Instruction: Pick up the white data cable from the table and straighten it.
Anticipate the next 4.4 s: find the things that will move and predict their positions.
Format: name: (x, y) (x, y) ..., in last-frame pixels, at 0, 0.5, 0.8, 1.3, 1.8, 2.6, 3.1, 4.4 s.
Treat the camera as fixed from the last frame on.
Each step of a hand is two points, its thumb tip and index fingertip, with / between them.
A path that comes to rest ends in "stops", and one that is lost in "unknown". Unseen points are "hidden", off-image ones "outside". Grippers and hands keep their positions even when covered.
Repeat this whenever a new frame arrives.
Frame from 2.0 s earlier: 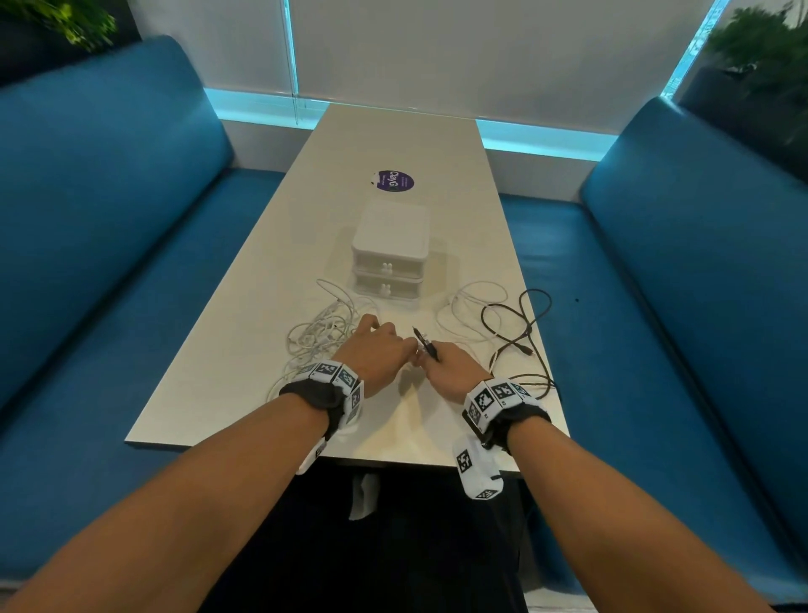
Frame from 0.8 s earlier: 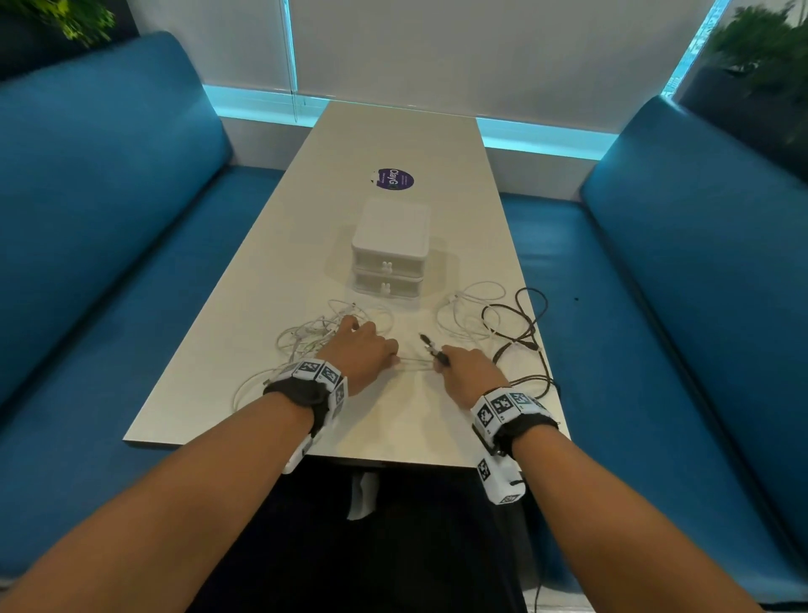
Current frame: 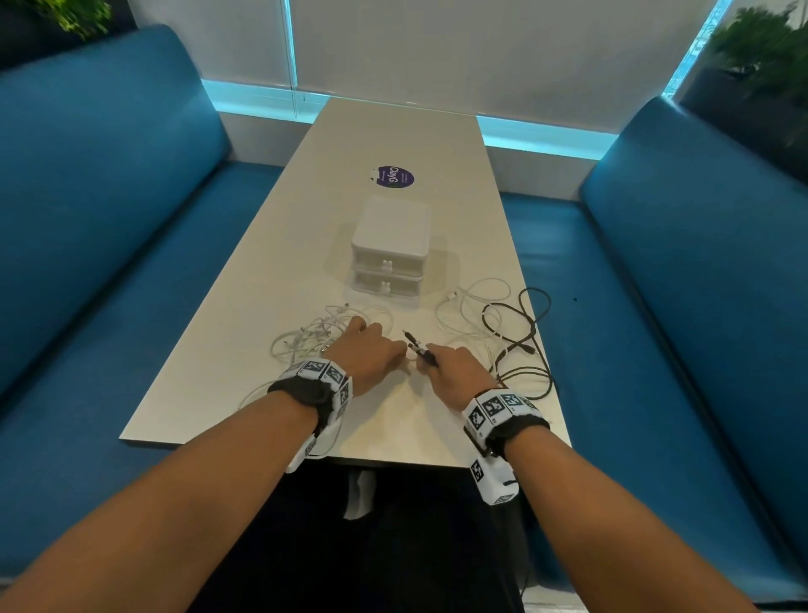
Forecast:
tangled white data cable: (312, 341) (309, 333) (311, 337) (292, 331) (279, 339) (382, 374) (384, 370) (393, 378)
left hand: (400, 353)/(389, 358) (381, 341)/(388, 346) (397, 337)/(406, 347) (375, 329)/(377, 317) (353, 313)/(337, 294) (369, 347)/(394, 345) (385, 329)/(391, 326) (401, 318)/(413, 316)
right hand: (421, 361)/(426, 372) (474, 346)/(475, 354) (425, 346)/(428, 353) (499, 352)/(497, 358) (443, 343)/(442, 347) (437, 349)/(423, 355) (417, 352)/(424, 369) (422, 360)/(424, 367)

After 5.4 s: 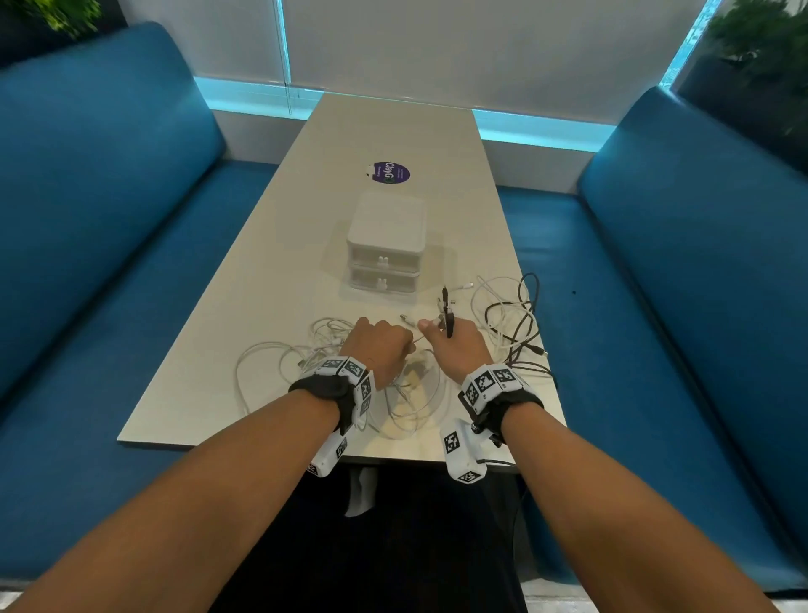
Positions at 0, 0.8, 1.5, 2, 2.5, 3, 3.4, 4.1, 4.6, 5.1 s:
tangled white data cable: (404, 386) (386, 386) (389, 394) (388, 392) (383, 388) (386, 385) (387, 393) (383, 395) (380, 388) (388, 385)
left hand: (405, 340)/(400, 350) (392, 347)/(384, 353) (391, 347)/(388, 359) (400, 351)/(385, 355) (391, 352)/(380, 356) (367, 348)/(375, 358) (382, 355)/(377, 363) (393, 351)/(385, 360) (384, 349)/(377, 361) (389, 337)/(378, 351)
right hand: (423, 321)/(431, 337) (451, 340)/(452, 346) (415, 331)/(414, 353) (428, 327)/(421, 343) (450, 346)/(454, 344) (459, 334)/(458, 340) (449, 324)/(439, 334) (425, 359)/(429, 372) (449, 333)/(451, 336) (427, 345)/(429, 351)

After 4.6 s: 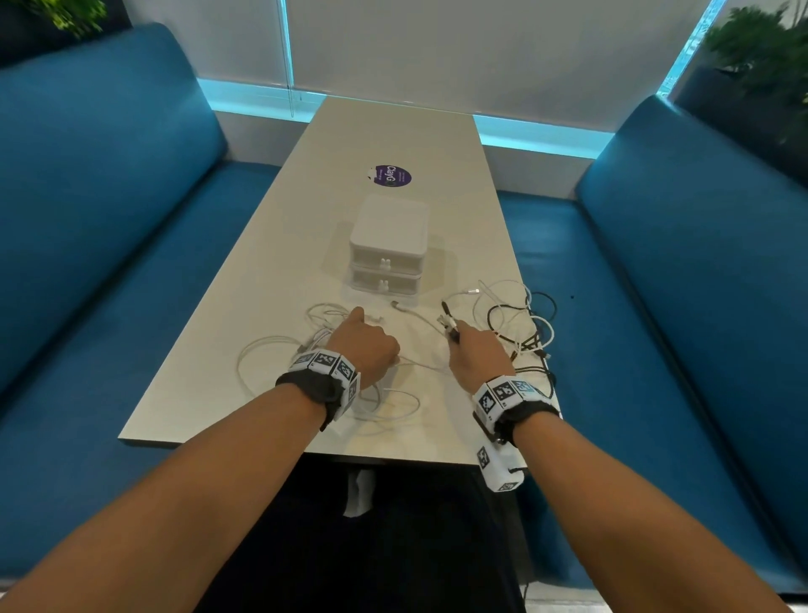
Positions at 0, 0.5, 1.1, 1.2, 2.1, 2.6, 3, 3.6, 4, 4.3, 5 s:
left hand: (385, 350)/(378, 362) (390, 338)/(380, 352) (406, 342)/(399, 352) (398, 349)/(393, 357) (394, 345)/(393, 359) (379, 347)/(373, 357) (393, 348)/(382, 362) (375, 349)/(366, 356) (394, 352)/(386, 363) (392, 348)/(389, 355) (396, 346)/(393, 353)
right hand: (450, 335)/(452, 338) (428, 347)/(430, 353) (416, 345)/(422, 359) (415, 351)/(426, 361) (423, 348)/(423, 359) (458, 346)/(461, 353) (444, 339)/(447, 339) (464, 352)/(470, 362) (438, 343)/(438, 341) (420, 357)/(420, 363) (429, 343)/(427, 347)

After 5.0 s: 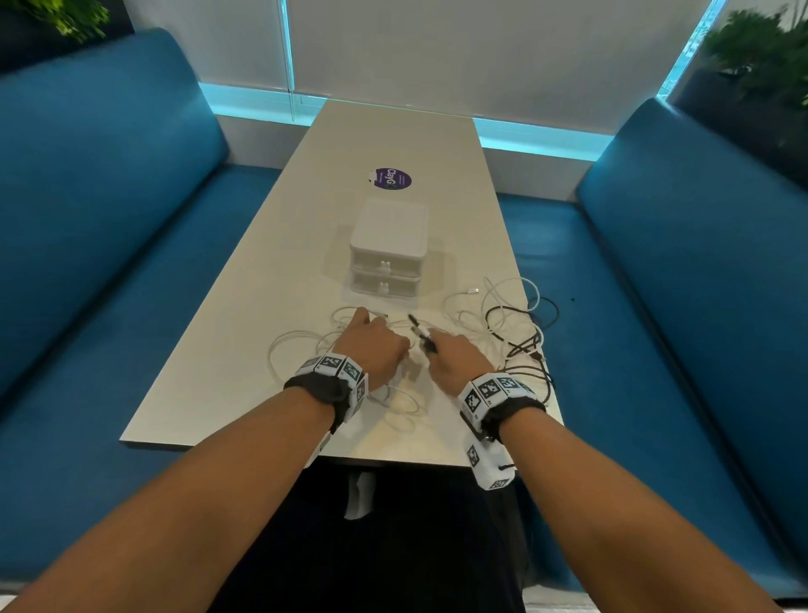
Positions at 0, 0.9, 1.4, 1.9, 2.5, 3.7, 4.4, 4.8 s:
tangled white data cable: (385, 396) (373, 391) (367, 384) (363, 386) (359, 379) (354, 381) (380, 398) (379, 398)
left hand: (396, 348)/(393, 356) (391, 353)/(390, 347) (379, 352)/(382, 341) (391, 360)/(375, 353) (367, 340)/(375, 319) (362, 343)/(368, 342) (406, 317)/(404, 316) (386, 336)/(388, 338)
right hand: (428, 345)/(426, 349) (458, 343)/(462, 348) (491, 351)/(487, 351) (460, 334)/(462, 341) (418, 348)/(421, 355) (431, 349)/(433, 359) (422, 310)/(423, 328) (429, 314)/(421, 325)

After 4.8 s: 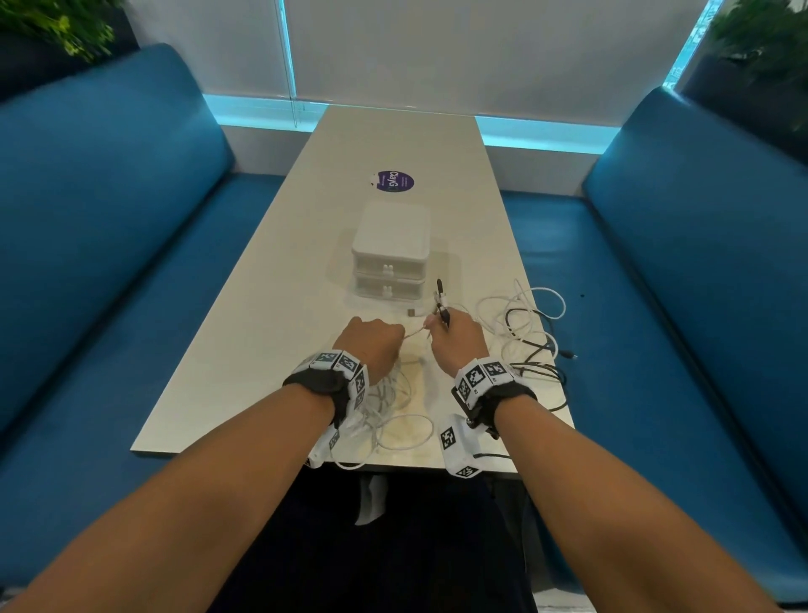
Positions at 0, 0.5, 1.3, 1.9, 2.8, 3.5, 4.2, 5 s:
tangled white data cable: (385, 402) (381, 408) (377, 412) (365, 394) (361, 393) (368, 395) (366, 398) (378, 407)
left hand: (391, 339)/(393, 342) (399, 339)/(410, 336) (393, 351)/(400, 357) (387, 339)/(390, 340) (391, 329)/(385, 334) (388, 341)/(383, 344) (382, 323)/(382, 322) (405, 319)/(414, 310)
right hand: (433, 317)/(425, 328) (432, 321)/(434, 333) (411, 302)/(411, 322) (427, 331)/(432, 339) (420, 343)/(431, 356) (449, 313)/(446, 316) (462, 333)/(467, 345) (427, 320)/(429, 333)

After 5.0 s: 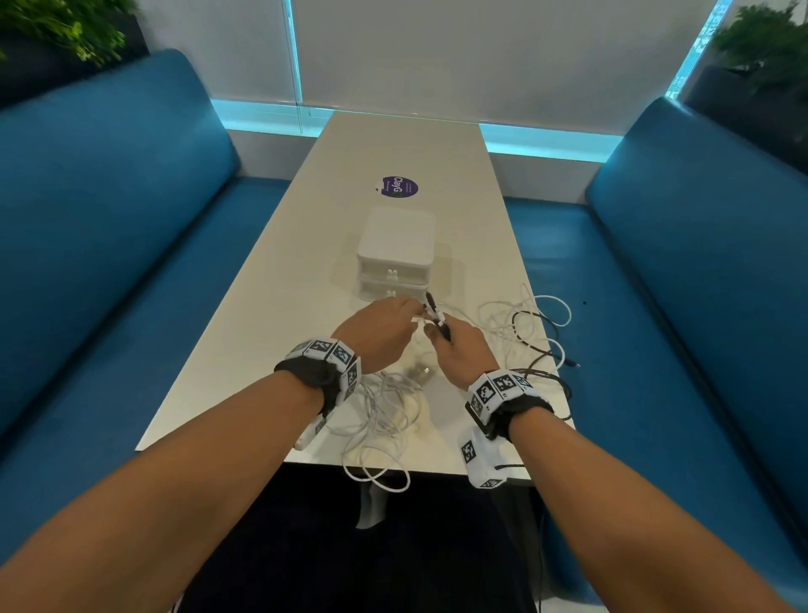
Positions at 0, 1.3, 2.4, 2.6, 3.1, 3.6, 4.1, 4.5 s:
tangled white data cable: (381, 411) (387, 371) (369, 381) (377, 380) (383, 380) (385, 379) (394, 375) (387, 367)
left hand: (409, 324)/(418, 315) (374, 326)/(394, 323) (381, 332)/(384, 334) (396, 334)/(394, 334) (403, 334)/(391, 337) (383, 329)/(396, 324) (384, 334)/(384, 332) (375, 349)/(367, 332)
right hand: (430, 325)/(433, 338) (432, 330)/(422, 325) (478, 335)/(485, 341) (460, 323)/(461, 336) (436, 340)/(442, 351) (447, 331)/(449, 339) (437, 337)/(442, 343) (484, 347)/(485, 352)

